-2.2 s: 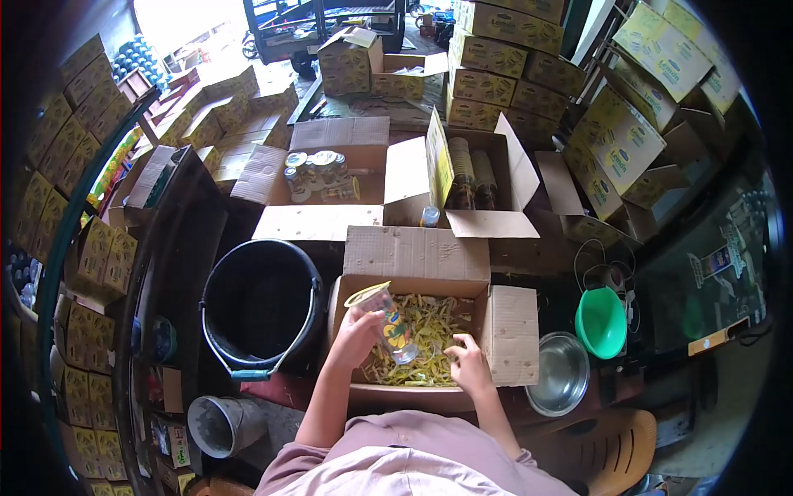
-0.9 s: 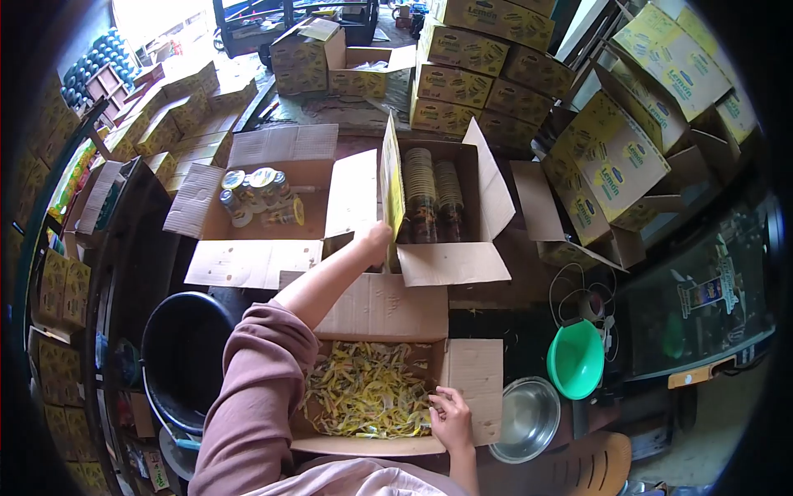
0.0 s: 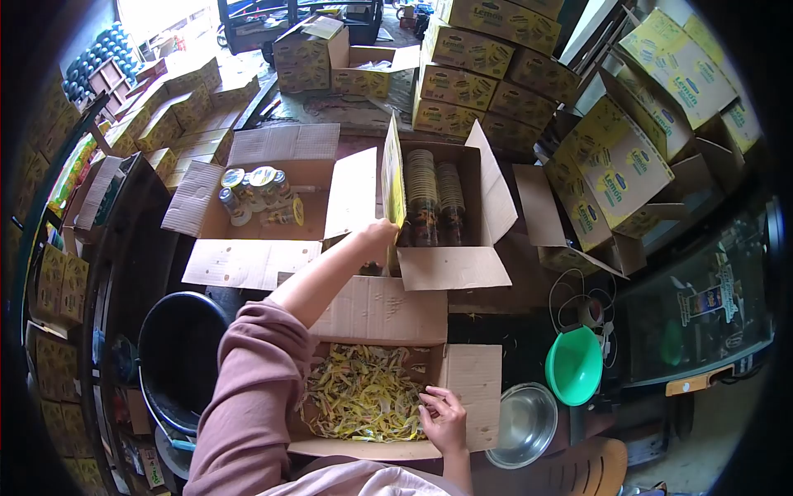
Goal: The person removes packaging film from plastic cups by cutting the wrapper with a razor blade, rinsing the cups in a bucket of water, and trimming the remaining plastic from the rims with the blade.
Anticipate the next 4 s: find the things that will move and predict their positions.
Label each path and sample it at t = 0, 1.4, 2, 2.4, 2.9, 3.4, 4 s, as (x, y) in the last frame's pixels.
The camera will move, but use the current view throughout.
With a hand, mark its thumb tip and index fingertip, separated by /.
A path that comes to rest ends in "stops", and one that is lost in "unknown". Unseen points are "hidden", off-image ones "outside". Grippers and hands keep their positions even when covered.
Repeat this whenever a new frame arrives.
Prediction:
clear printed plastic cup with yellow rim: hidden (375, 255) (354, 249) stops
clear printed plastic cup with yellow rim: (285, 212) (285, 212) (285, 212) (292, 222) (223, 205) (157, 372) (172, 374)
flat metal razor blade: hidden (414, 383) (395, 386) (391, 376) (399, 397) (313, 405) (291, 405)
left hand: (383, 261)/(390, 238) (376, 276)/(383, 246) (278, 220)/(279, 208) (290, 234)/(291, 205) (233, 214)/(227, 190) (173, 384)/(146, 359) (186, 385)/(159, 363)
right hand: (423, 406)/(422, 396) (414, 390)/(413, 379) (392, 388)/(389, 376) (388, 376)/(386, 364) (399, 412)/(404, 403) (309, 412)/(309, 396) (290, 411)/(289, 395)

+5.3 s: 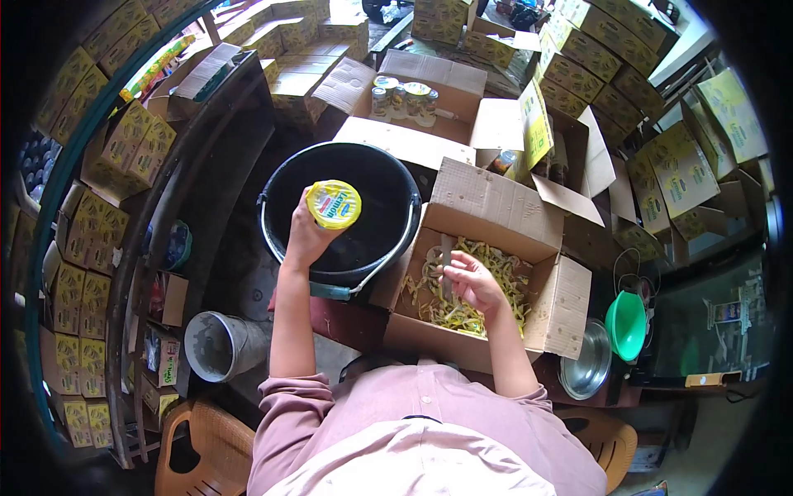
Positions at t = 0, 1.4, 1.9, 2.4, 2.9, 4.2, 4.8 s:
flat metal razor blade: (446, 264) (337, 201) (357, 212) (358, 191) (336, 193) (344, 208) (374, 241)
right hand: (449, 269)/(445, 254) (363, 215)/(342, 202) (392, 224)/(370, 216) (378, 201)/(363, 186) (356, 207)/(344, 193) (364, 222)/(351, 213) (390, 254)/(382, 243)

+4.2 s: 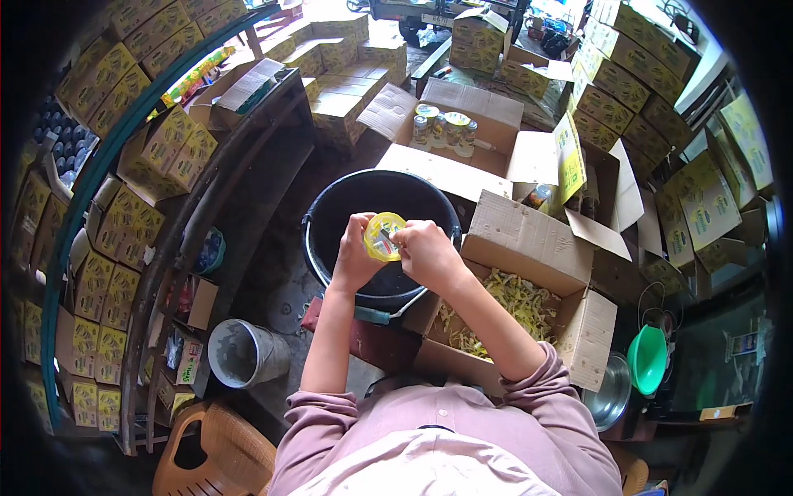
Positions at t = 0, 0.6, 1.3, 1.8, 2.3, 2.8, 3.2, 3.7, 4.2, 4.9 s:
clear printed plastic cup with yellow rim: (385, 238) (385, 235) (361, 248) (363, 235) (339, 164) (350, 258) (360, 246) (365, 261) (375, 252) (352, 234)
flat metal razor blade: (390, 236) (418, 270) (511, 347) (529, 355) (535, 357) (535, 363) (534, 363) (547, 355) (556, 346) (558, 333)
left hand: (399, 248)/(374, 221) (394, 247)/(372, 219) (378, 250)/(389, 229) (381, 244)/(392, 232) (357, 177)/(367, 156) (356, 286)/(342, 265) (366, 266)/(353, 241) (370, 280)/(354, 259) (389, 270)/(360, 254) (374, 236)/(344, 229)
right hand: (409, 251)/(396, 242) (432, 283)/(425, 272) (513, 359)/(517, 346) (527, 361)/(536, 344) (532, 366)/(542, 349) (533, 372)/(543, 356) (532, 373)/(541, 356) (543, 368)/(552, 351) (554, 357)/(563, 340) (557, 344)/(564, 327)

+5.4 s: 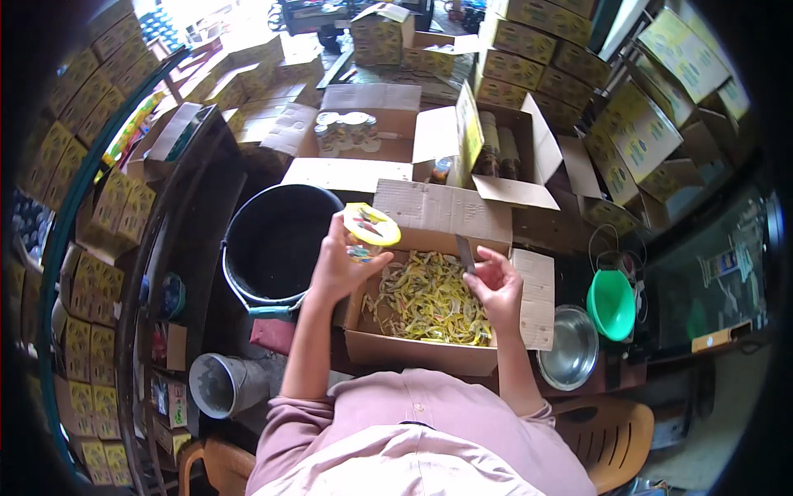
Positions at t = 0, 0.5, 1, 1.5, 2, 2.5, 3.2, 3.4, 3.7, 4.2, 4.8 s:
clear printed plastic cup with yellow rim: (368, 234) (420, 257) (424, 256) (437, 266) (438, 269) (441, 249) (452, 262) (455, 266) (456, 274) (453, 267) (452, 248)
flat metal razor blade: (467, 259) (443, 256) (442, 257) (459, 257) (461, 250) (458, 243) (460, 252) (465, 257) (464, 261) (467, 255) (466, 246)
printed lid film: hidden hidden hidden hidden (463, 239) (462, 227) (473, 233) (472, 237) (473, 240) (476, 243) (484, 236)
left hand: (389, 256)/(360, 219) (424, 278)/(410, 237) (432, 283)/(412, 233) (441, 295)/(441, 249) (426, 284)/(449, 266) (439, 276)/(439, 234) (455, 290)/(458, 250) (457, 295)/(462, 263) (453, 304)/(466, 271) (437, 302)/(463, 283) (458, 273)/(445, 235)
right hand: (467, 276)/(477, 251) (473, 272)/(464, 258) (468, 267)/(458, 245) (470, 265)/(469, 234) (476, 264)/(473, 247) (481, 255)/(478, 240) (481, 265)/(480, 249) (481, 269)/(479, 253) (480, 268)/(478, 253) (478, 264)/(478, 250) (494, 247)/(492, 222)

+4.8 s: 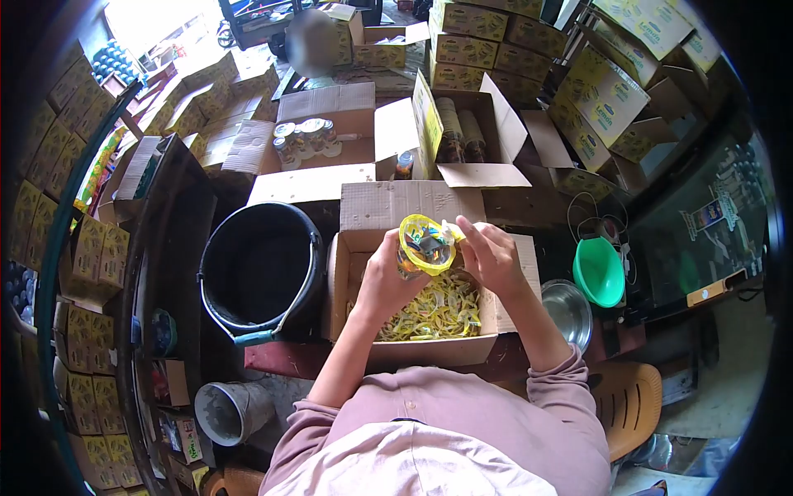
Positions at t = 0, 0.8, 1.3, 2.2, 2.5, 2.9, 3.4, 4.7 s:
clear printed plastic cup with yellow rim: (421, 248) (431, 267) (421, 275) (408, 285) (415, 268) (415, 263) (424, 274) (404, 299)
flat metal razor blade: (434, 244) (448, 255) (441, 255) hidden hidden (434, 253) (439, 265) hidden
printed lid film: (451, 232) (451, 243) (442, 246) (435, 248) (439, 238) (437, 251) (443, 264) (461, 273)
left hand: (431, 272)/(412, 236) (440, 303)/(443, 265) (414, 305)/(438, 289) (390, 301)/(433, 293) (402, 294)/(426, 260) (426, 297)/(420, 244) (428, 310)/(432, 257) (407, 322)/(407, 260)
right hand: (464, 240)/(457, 217) (461, 249)/(459, 221) (449, 260)/(443, 248) (448, 253)/(440, 248) (455, 249)/(448, 241) (459, 257)/(452, 247) (456, 269)/(453, 256) (476, 286)/(453, 261)

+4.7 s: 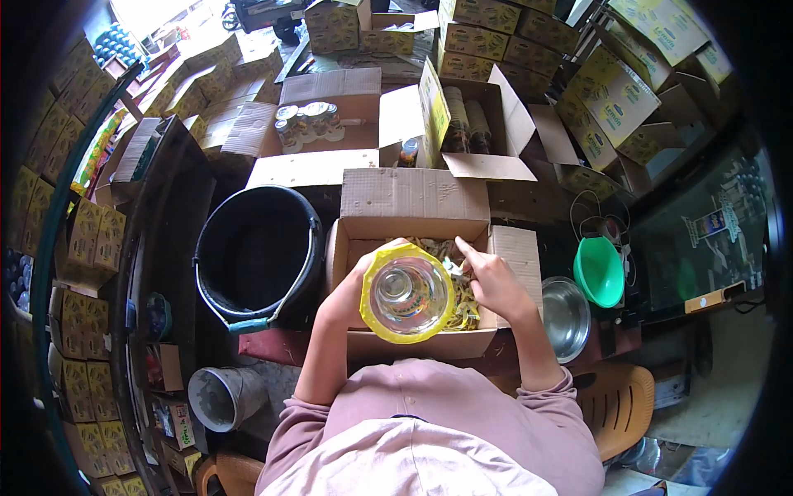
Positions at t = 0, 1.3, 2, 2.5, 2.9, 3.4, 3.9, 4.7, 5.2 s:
clear printed plastic cup with yellow rim: (406, 291) (374, 287) (388, 257) (388, 262) (420, 282) (404, 271) (413, 271) stops
flat metal razor blade: hidden hidden (425, 247) (437, 253) (447, 257) (460, 263) (465, 259) (469, 259) (448, 272)
printed lid film: (465, 265) (435, 268) (421, 242) (448, 270) hidden hidden hidden hidden hidden
left hand: (409, 316)/(411, 251) (378, 312)/(383, 261) (399, 276)/(414, 241) (401, 281)/(411, 249) (421, 310)/(437, 278) (410, 300)/(423, 267) (415, 300)/(428, 264) (416, 305)/(424, 261) (414, 314)/(404, 250)
right hand: (479, 279)/(456, 253) (462, 279)/(455, 270) (462, 281)/(457, 276) (477, 271)/(467, 261) (477, 273)/(458, 257) (481, 273)/(461, 256) (489, 260)/(469, 241) (486, 265)/(470, 244) (478, 284)/(467, 278)

